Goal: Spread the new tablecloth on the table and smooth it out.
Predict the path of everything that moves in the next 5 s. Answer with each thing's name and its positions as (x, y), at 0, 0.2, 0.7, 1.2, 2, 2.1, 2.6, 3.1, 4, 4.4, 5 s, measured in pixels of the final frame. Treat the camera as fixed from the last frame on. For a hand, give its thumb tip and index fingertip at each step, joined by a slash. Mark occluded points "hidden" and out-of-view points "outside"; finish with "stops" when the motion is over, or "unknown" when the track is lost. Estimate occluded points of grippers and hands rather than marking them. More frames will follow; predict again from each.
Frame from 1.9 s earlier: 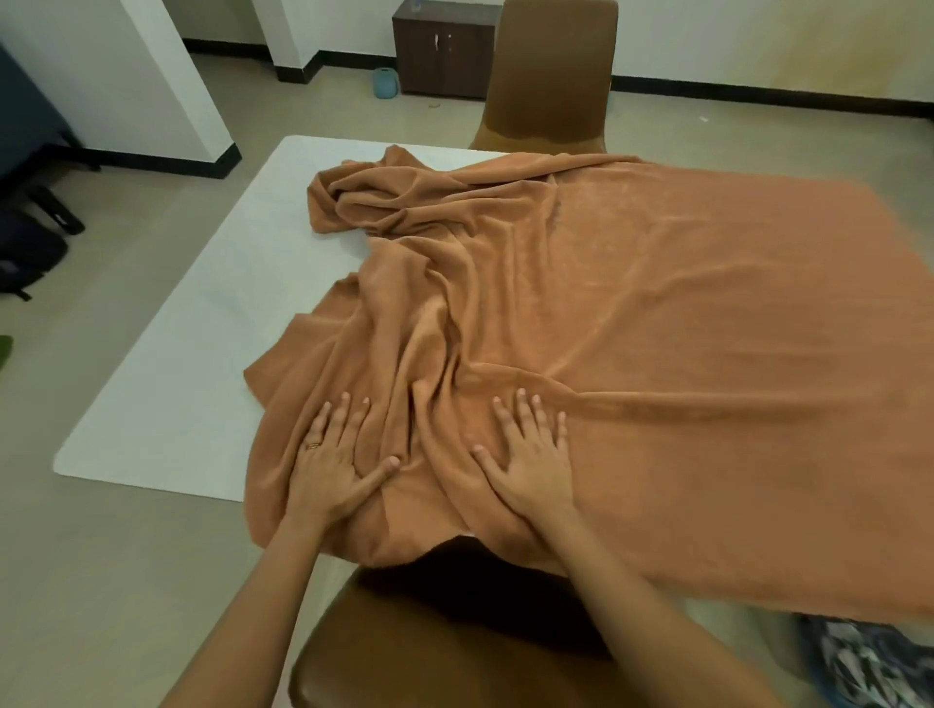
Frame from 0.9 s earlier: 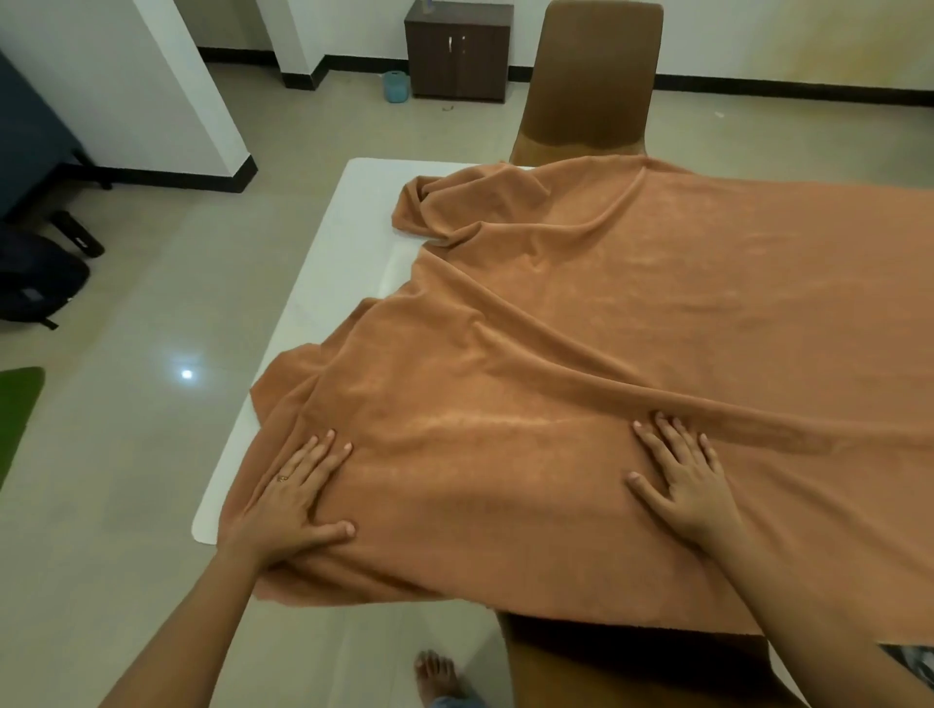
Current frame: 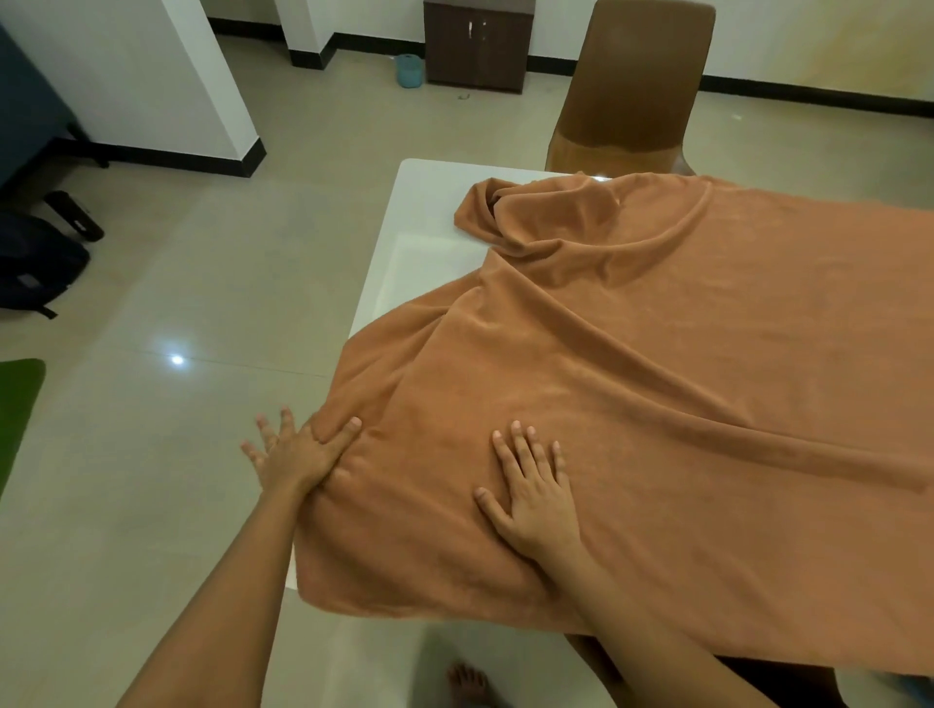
orange-brown tablecloth: (664, 380) (650, 381) (598, 353) (563, 356) (551, 329) (539, 332) (530, 310) (589, 331) (548, 316) stops
left hand: (354, 422)/(314, 417) (309, 411)/(309, 425) (391, 376)/(384, 339) (299, 370)/(293, 371) (226, 348)/(217, 363) (187, 370)/(171, 375) (386, 319)/(404, 289) (403, 309)/(415, 276) (350, 337)/(398, 301) (395, 314)/(441, 290) (395, 299)/(455, 256)
right hand: (482, 487)/(502, 433) (485, 494)/(503, 450) (407, 411)/(448, 371) (403, 406)/(442, 373) (412, 405)/(448, 371) (396, 408)/(437, 373) (383, 390)/(421, 364) (422, 450)/(467, 426) (298, 469)/(381, 445) (376, 452)/(437, 428) (422, 424)/(476, 469)

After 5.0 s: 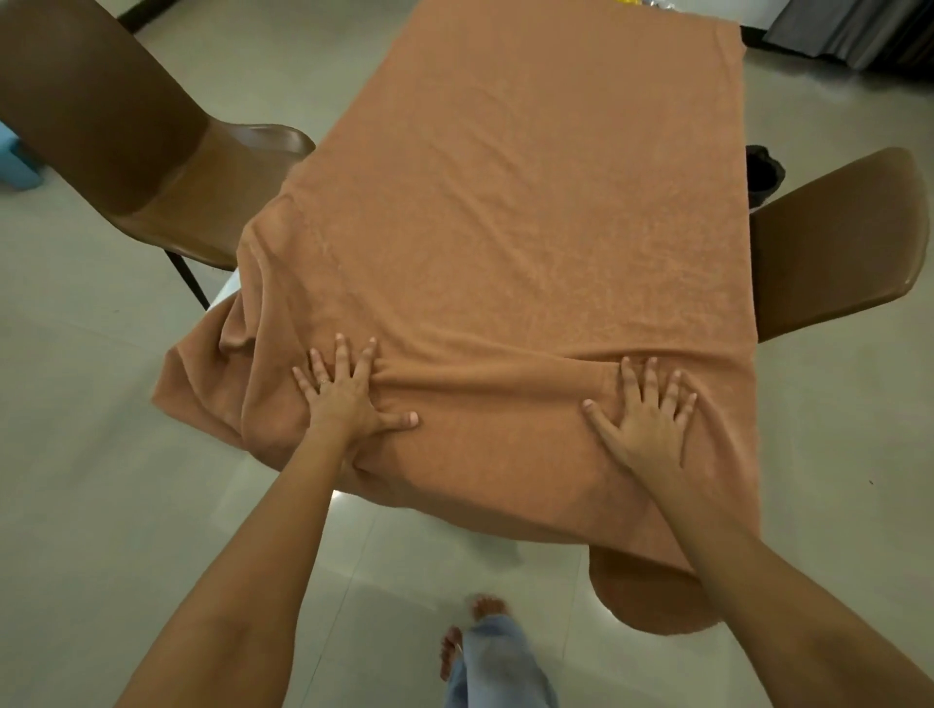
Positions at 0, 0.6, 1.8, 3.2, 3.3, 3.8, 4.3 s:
orange-brown tablecloth: (525, 241) (520, 189) (376, 183) (334, 150) (316, 170) (291, 175) (315, 152)
left hand: (421, 415)/(372, 336) (302, 335)/(243, 305) (121, 354)/(88, 350) (62, 349)/(119, 376) (38, 371)/(95, 398) (63, 386)/(67, 373) (213, 291)/(233, 258)
right hand: (591, 401)/(631, 362) (426, 333)/(447, 304) (295, 301)/(341, 284) (296, 284)/(324, 271) (298, 290)/(324, 272) (146, 376)/(185, 327) (216, 331)/(256, 306)

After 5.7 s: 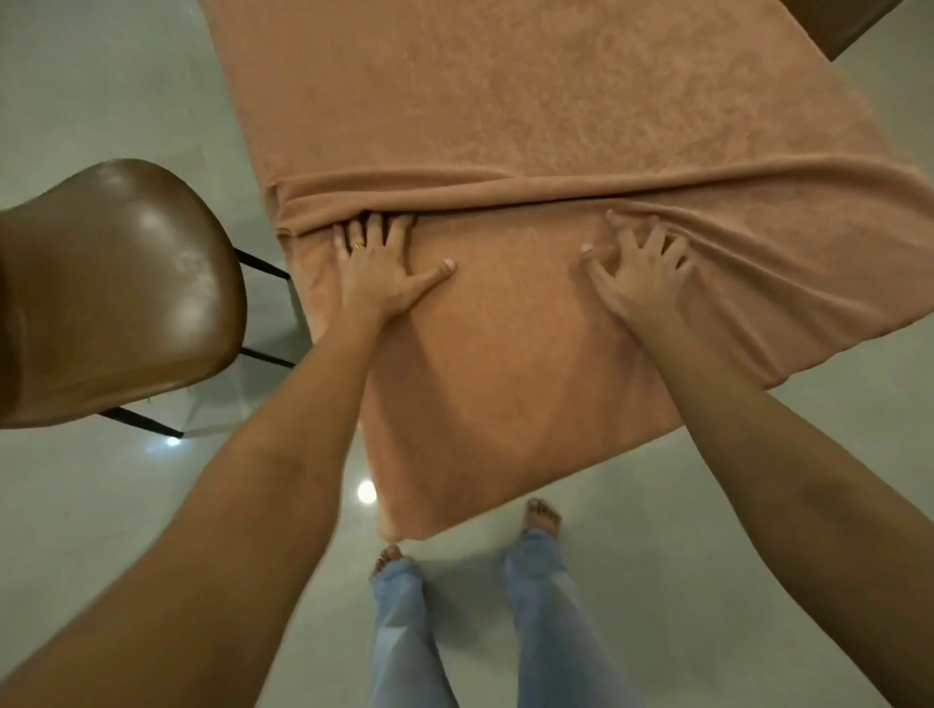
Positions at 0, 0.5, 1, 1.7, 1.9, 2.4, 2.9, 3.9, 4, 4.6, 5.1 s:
orange-brown tablecloth: (547, 175) (572, 155) (582, 108) (542, 69) (538, 65) (530, 37) (541, 29) (651, 95) (658, 83) (623, 90) (663, 106)
left hand: (452, 265)/(408, 225) (445, 258)/(386, 250) (426, 179)/(361, 169) (436, 113)/(379, 92) (441, 101)/(383, 89) (460, 97)/(411, 83) (527, 161)/(484, 135) (658, 368)/(620, 328) (635, 385)/(594, 345) (582, 393)/(525, 361) (614, 398)/(559, 361)
right hand: (588, 253)/(620, 224) (780, 217)/(820, 188) (809, 132)/(799, 106) (704, 34)/(712, 2) (691, 21)/outside (644, 29)/outside (609, 151)/(600, 110) (690, 379)/(665, 333) (709, 374)/(685, 325) (848, 248)/(845, 210) outside

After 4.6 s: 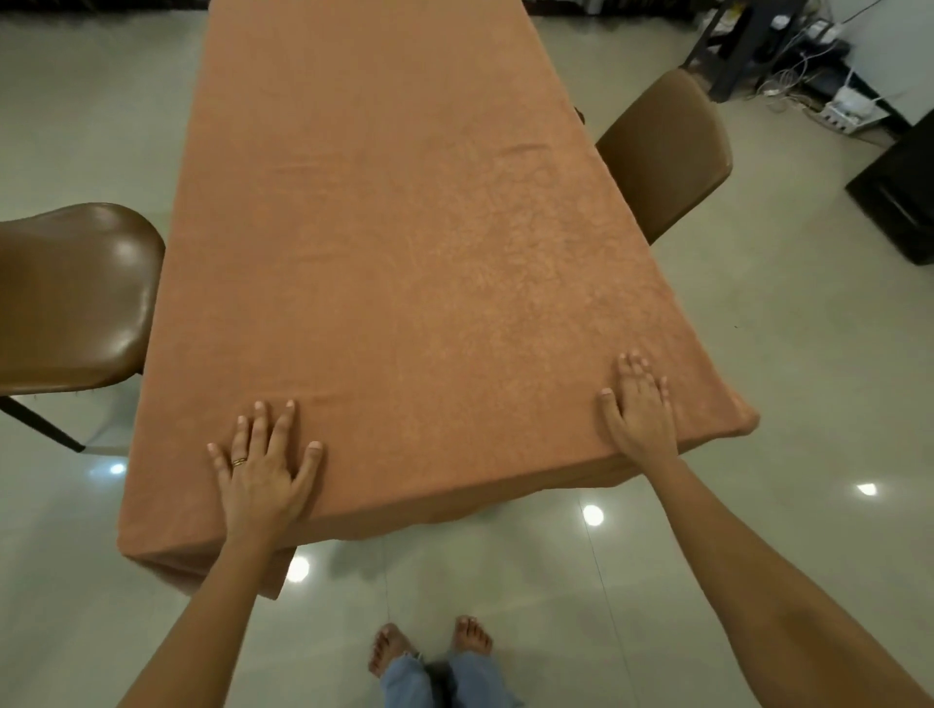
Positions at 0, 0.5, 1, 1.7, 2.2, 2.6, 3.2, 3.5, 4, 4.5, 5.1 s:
orange-brown tablecloth: (401, 219) (440, 238) (441, 231) (438, 231) (412, 233) (327, 223) (289, 217) (302, 188) (325, 175) (340, 162) (379, 135)
left hand: (316, 445)/(288, 407) (345, 459)/(321, 416) (344, 424)/(309, 390) (276, 456)/(239, 422) (229, 471)/(193, 435) (184, 465)/(179, 420) (185, 354)/(183, 317) (183, 277)/(193, 252) (205, 199)/(216, 181) (235, 154)/(249, 140) (268, 109)/(289, 95)
right hand: (605, 390)/(623, 359) (708, 405)/(728, 381) (681, 386)/(702, 360) (465, 406)/(478, 364) (400, 418)/(418, 375) (236, 450)/(267, 404) (167, 468)/(194, 456) (160, 374)/(194, 335) (195, 255)/(221, 245) (208, 227)/(234, 233) (235, 175)/(271, 163)

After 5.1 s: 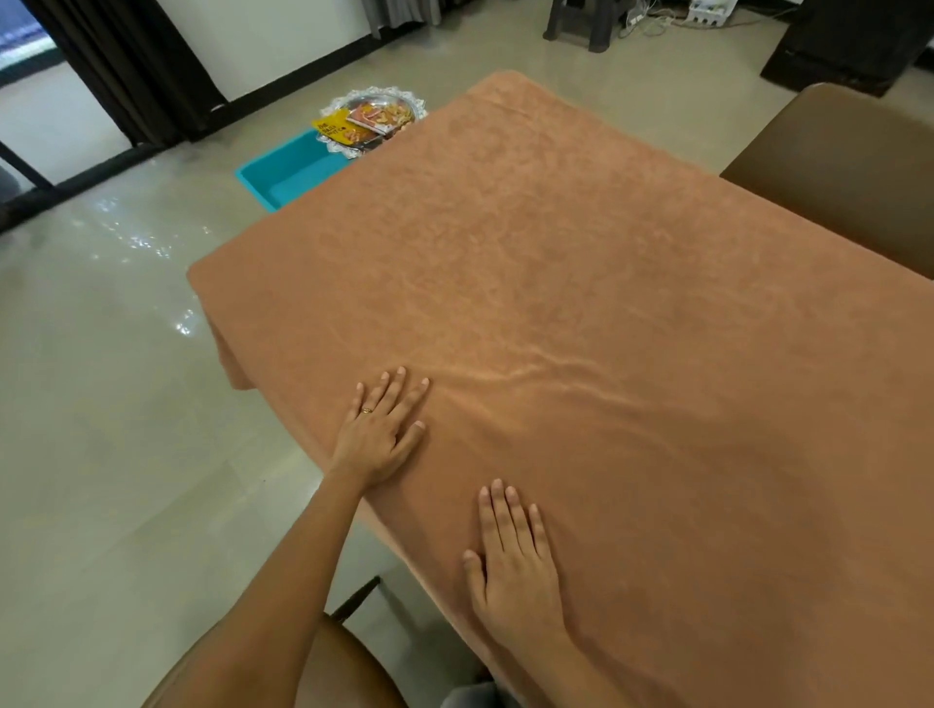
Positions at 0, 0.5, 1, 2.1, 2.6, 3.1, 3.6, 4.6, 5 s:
orange-brown tablecloth: (642, 387) (595, 375) (546, 331) (547, 307) (545, 335) (537, 345) (488, 302) (452, 290) (444, 276)
left hand: (417, 423)/(418, 381) (359, 375)/(354, 337) (299, 283)/(291, 257) (332, 244)/(329, 220) (309, 283)/(302, 253) (316, 305)/(321, 276) (276, 281)/(291, 254) (267, 260)/(285, 234) (262, 261)/(284, 239)
right hand: (474, 559)/(493, 501) (395, 466)/(414, 420) (349, 417)/(379, 367) (338, 343)/(367, 304) (310, 372)/(341, 335) (315, 406)/(350, 364) (278, 360)/(317, 328) (272, 332)/(309, 303) (254, 291)/(284, 268)

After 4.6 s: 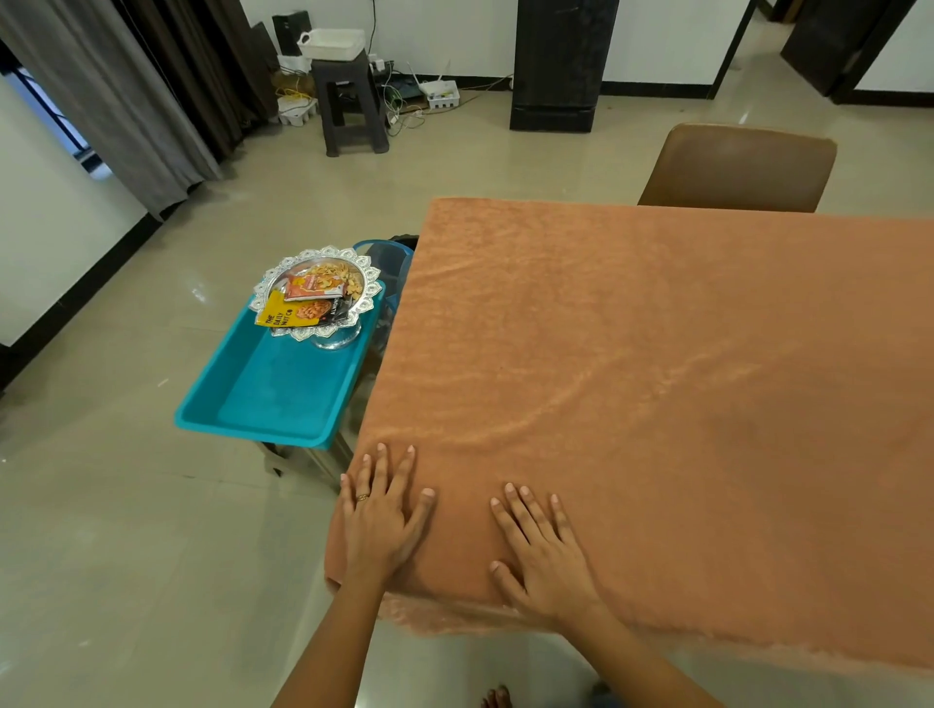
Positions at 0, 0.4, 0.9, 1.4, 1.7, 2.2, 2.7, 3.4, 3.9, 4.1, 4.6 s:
orange-brown tablecloth: (708, 394) (713, 386) (696, 401) (669, 388) (655, 384) (659, 380) (659, 374) (717, 400) (740, 421) (740, 410) (808, 403)
left hand: (426, 487)/(406, 446) (427, 493)/(420, 451) (368, 499)/(335, 469) (361, 462)/(329, 439) (414, 401)/(406, 374) (430, 414)/(426, 381) (424, 500)/(417, 458) (493, 527)/(482, 483) (648, 543)/(639, 496) (665, 545)/(658, 499) (827, 549)/(803, 500)
right hand: (494, 562)/(499, 500) (453, 533)/(457, 483) (540, 531)/(568, 491) (578, 421)/(608, 396) (471, 415)/(505, 387) (464, 491)/(485, 454) (441, 526)/(453, 484) (571, 546)/(583, 501) (667, 557)/(677, 516) (741, 573)/(750, 529) (852, 573)/(855, 528)

